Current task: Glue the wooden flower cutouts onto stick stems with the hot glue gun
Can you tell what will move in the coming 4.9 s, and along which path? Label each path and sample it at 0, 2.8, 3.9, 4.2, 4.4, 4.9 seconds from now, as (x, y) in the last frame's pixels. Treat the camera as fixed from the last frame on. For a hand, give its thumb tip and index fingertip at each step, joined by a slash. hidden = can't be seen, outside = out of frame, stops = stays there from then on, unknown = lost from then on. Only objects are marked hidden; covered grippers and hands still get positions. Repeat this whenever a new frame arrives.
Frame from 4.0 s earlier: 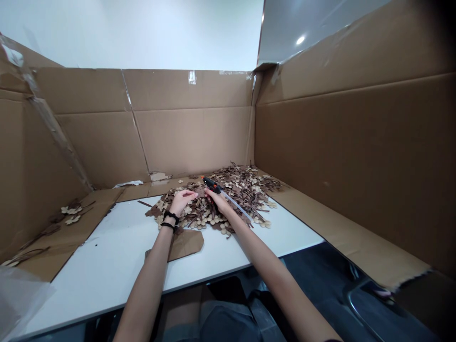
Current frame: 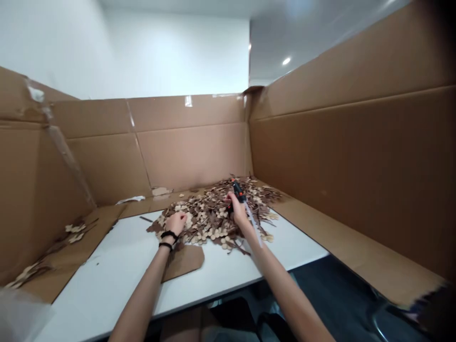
black and orange hot glue gun: (239, 191) (205, 208) (214, 199) stops
wooden flower cutout: hidden (187, 215) (204, 208) (205, 206) (205, 206) (202, 208)
left hand: (189, 213)/(187, 214) (188, 210)/(190, 213) (190, 213)/(194, 213) (192, 223)/(190, 222) (189, 216)/(191, 218) (190, 224)/(192, 226)
right hand: (230, 192)/(229, 196) (211, 202)/(213, 223) (207, 205)/(207, 207) (210, 203)/(209, 204) (209, 203)/(209, 203) (207, 205)/(208, 207)

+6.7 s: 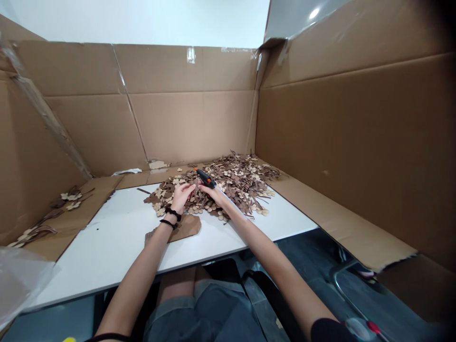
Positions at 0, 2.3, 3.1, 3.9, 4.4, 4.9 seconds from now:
black and orange hot glue gun: (206, 179) hidden (219, 172) (206, 166) (201, 172) (196, 178)
thin brown stick stem: (195, 187) (116, 183) hidden hidden hidden hidden
left hand: (197, 185)/(195, 188) (110, 195)/(111, 191) (192, 182)/(197, 185) (195, 191)/(195, 193) (176, 180)/(177, 183) (180, 183)/(180, 181)

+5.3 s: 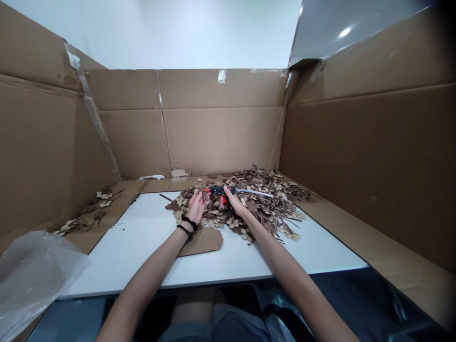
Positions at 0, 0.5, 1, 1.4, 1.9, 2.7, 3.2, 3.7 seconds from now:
black and orange hot glue gun: (220, 190) (219, 191) (228, 187) (226, 187) (239, 181) (232, 184) (226, 186) (224, 189)
wooden flower cutout: (204, 196) (203, 194) (200, 193) (215, 194) (227, 186) (221, 190) (216, 194) (213, 195)
left hand: (203, 193)/(201, 192) (202, 192)/(202, 192) (200, 190)/(199, 188) (214, 196)/(213, 197) (208, 194)/(209, 200) (215, 199)/(212, 201) (214, 197)/(211, 199) (213, 197)/(208, 198)
right hand: (225, 186)/(222, 204) (225, 186)/(225, 203) (221, 189)/(223, 198) (220, 191)/(220, 194) (231, 183)/(232, 187) (224, 187)/(225, 193) (220, 192)/(219, 194) (217, 195)/(214, 191)

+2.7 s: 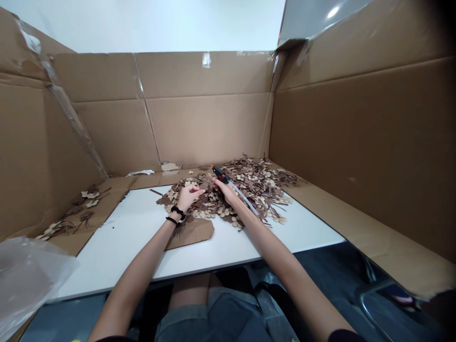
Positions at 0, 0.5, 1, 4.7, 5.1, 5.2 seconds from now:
black and orange hot glue gun: (221, 175) (215, 177) (214, 180) (211, 180) (207, 183) (208, 183)
left hand: (205, 190)/(202, 192) (204, 188)/(201, 191) (203, 188)/(198, 190) (188, 182)/(189, 186) stops
right hand: (214, 178)/(215, 184) (210, 183)/(209, 185) (206, 186)/(204, 183) (214, 176)/(207, 188) (212, 178)/(209, 193) (212, 178)/(209, 193)

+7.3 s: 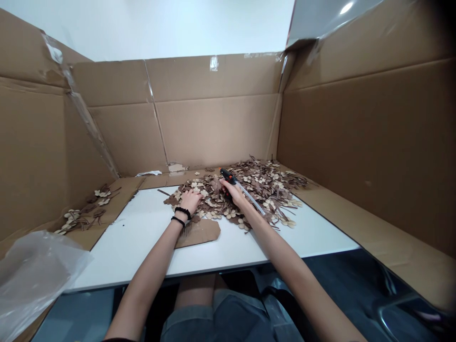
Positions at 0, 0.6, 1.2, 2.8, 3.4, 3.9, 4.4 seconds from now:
black and orange hot glue gun: (229, 178) (224, 178) (221, 178) (220, 180) (228, 177) (226, 177) (231, 175)
wooden flower cutout: (217, 184) (212, 188) (212, 188) (209, 187) (177, 182) hidden hidden
thin brown stick stem: hidden (207, 189) (207, 189) (205, 188) (176, 189) (98, 212) hidden
left hand: (201, 200)/(205, 202) (210, 189)/(208, 189) (211, 187)/(207, 190) (207, 186)/(206, 190) (174, 182)/(174, 185) (100, 207)/(97, 209) unknown
right hand: (221, 180)/(222, 187) (217, 183)/(218, 187) (216, 184)/(216, 187) (214, 183)/(212, 186) (224, 175)/(220, 181) (223, 176)/(219, 181) (229, 173)/(225, 182)

